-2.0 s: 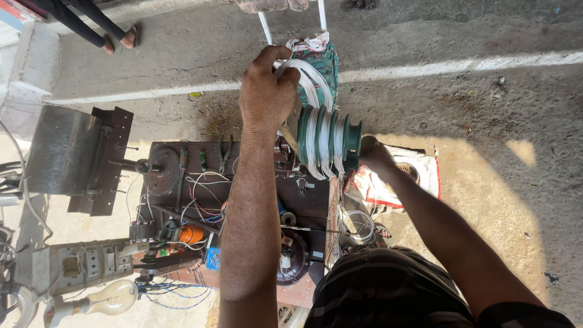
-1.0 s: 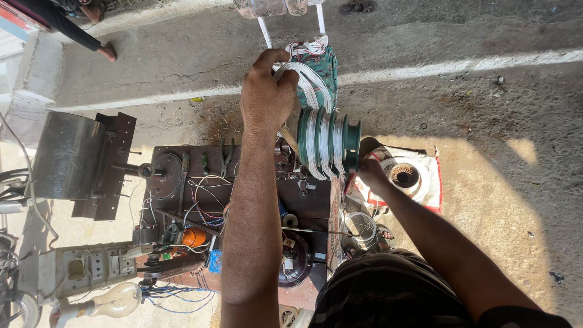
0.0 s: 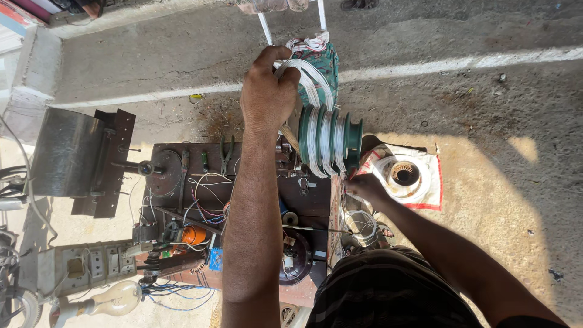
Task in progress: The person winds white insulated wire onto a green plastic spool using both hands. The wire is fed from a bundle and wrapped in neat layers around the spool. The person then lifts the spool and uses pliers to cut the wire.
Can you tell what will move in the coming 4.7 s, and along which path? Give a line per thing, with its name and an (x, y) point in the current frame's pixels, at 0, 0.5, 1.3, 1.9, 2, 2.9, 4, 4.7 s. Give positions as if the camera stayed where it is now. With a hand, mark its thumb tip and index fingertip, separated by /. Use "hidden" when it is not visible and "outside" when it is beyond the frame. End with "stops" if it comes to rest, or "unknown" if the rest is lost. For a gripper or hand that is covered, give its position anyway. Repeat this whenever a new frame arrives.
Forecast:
left hand: (290, 75)/(287, 56) (287, 77)/(284, 59) (289, 77)/(287, 57) (287, 76)/(286, 57) (287, 76)/(286, 57) (285, 77)/(286, 60) (285, 76)/(284, 57) (275, 83)/(278, 65)
right hand: (345, 183)/(350, 189) (340, 112)/(349, 111) (349, 174)/(350, 175) (351, 154)/(349, 155) (348, 170)/(347, 171) (344, 188)/(339, 180) (339, 105)/(342, 96) (352, 111)/(351, 107)

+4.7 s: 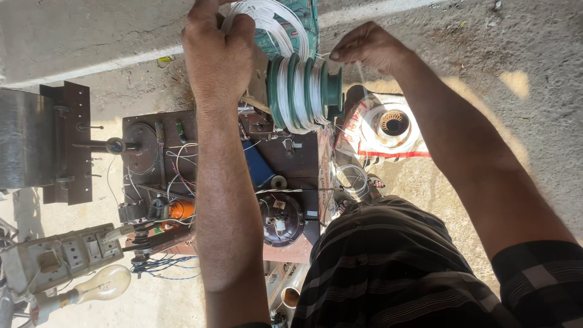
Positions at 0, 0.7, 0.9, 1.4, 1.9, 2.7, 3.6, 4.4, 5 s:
left hand: (237, 26)/(238, 1) (237, 24)/outside (243, 17)/outside (244, 15)/outside (254, 12)/outside (251, 12)/outside (250, 15)/outside (254, 10)/outside (250, 15)/outside
right hand: (336, 59)/(336, 55) (327, 59)/(329, 57) (331, 86)/(328, 85) (339, 122)/(341, 122) (336, 141)/(342, 127) (336, 156)/(342, 156) (344, 113)/(346, 114) (340, 89)/(345, 92) (337, 131)/(341, 129)

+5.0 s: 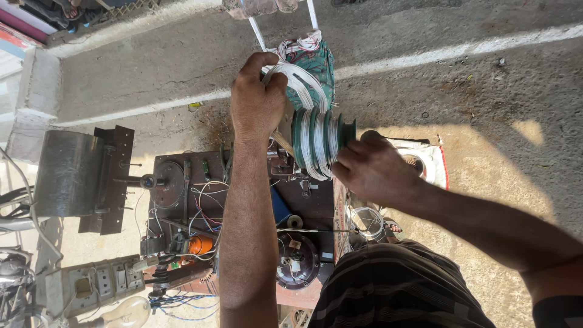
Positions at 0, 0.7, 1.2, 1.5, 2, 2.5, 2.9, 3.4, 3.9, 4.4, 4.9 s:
green spool with white wire coils: (319, 140) (319, 142) (321, 140) (319, 142) (320, 138) (311, 148) (313, 150) (313, 134) (313, 147) (304, 159) (296, 171)
left hand: (276, 79)/(275, 62) (276, 79)/(275, 60) (283, 73)/(277, 54) (292, 70)/(280, 57) (298, 91)/(285, 54) (294, 112)/(277, 89) (309, 137)/(271, 116) (324, 147)/(293, 131) (323, 165)/(279, 162) (318, 171)/(289, 183) (315, 142)/(311, 147)
right hand: (346, 171)/(350, 170) (355, 171)/(361, 175) (338, 137)/(345, 130) (346, 123)/(348, 127) (340, 132)/(333, 131) (329, 142)/(323, 143) (328, 148)/(321, 150) (326, 168)/(321, 169) (331, 156)/(329, 161) (328, 150)/(331, 148) (321, 158)/(322, 156)

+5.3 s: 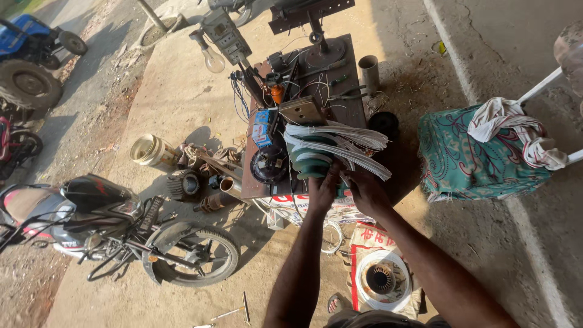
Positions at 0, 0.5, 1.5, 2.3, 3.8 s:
green spool with white wire coils: (314, 150) (306, 141) (306, 181) (301, 185) (283, 153)
green-handled pliers: (346, 95) (346, 95) (346, 95) (355, 84) (374, 167)
left hand: (335, 163)/(337, 162) (312, 156)/(325, 159) (312, 199)/(319, 194) (310, 203)/(316, 196) (292, 175)/(303, 174)
right hand: (350, 180)/(344, 172) (408, 230)/(399, 225) (388, 137)/(391, 136) (366, 101)/(368, 93) (385, 175)/(377, 176)

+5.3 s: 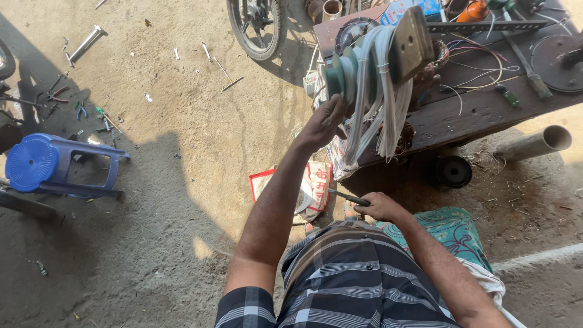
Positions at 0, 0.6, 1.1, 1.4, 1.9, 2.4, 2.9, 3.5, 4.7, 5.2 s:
green spool with white wire coils: (369, 73) (346, 87) (361, 85) (375, 95) (381, 101) (382, 100) (378, 100) (377, 100) (374, 96) (376, 88)
green-handled pliers: (353, 200) (434, 130) hidden hidden hidden hidden hidden hidden hidden hidden
left hand: (342, 100)/(353, 110) (323, 109)/(332, 120) (341, 113)/(354, 123) (364, 134)/(372, 115) (367, 130)/(371, 122) (371, 143)/(377, 135) (360, 129)/(372, 128) (368, 141)/(372, 129) (350, 141)/(353, 135) (359, 135)/(364, 127)
right hand: (357, 211)/(364, 212) (419, 136)/(431, 137) (363, 126)/(335, 114) (373, 117)/(355, 110) (376, 115)/(367, 118) (374, 115)/(365, 116) (375, 111)/(366, 115) (371, 113)/(364, 115) (369, 117)/(361, 118) (371, 111)/(354, 110)

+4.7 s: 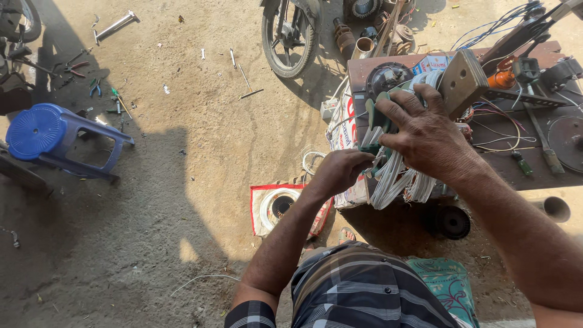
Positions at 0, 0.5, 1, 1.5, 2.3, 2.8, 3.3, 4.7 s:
green spool with white wire coils: (401, 118) (407, 112) (408, 117) (358, 111) (327, 111) (338, 99) (366, 115) (370, 121)
short white wire piece: hidden hidden hidden (477, 103) (477, 103) (480, 90) hidden outside
left hand: (367, 162)/(371, 156) (382, 161)/(387, 152) (390, 157)/(388, 146) (350, 146)/(352, 145) (332, 138)/(326, 124) (336, 129)/(332, 118) (354, 153)/(358, 151) (355, 157)/(362, 155)
right hand: (394, 142)/(385, 141) (399, 136)/(381, 133) (401, 151)/(382, 141) (491, 118)/(493, 112) (414, 116)/(413, 110) (394, 131)/(388, 130) (499, 148)/(497, 147) (382, 178)/(386, 191)

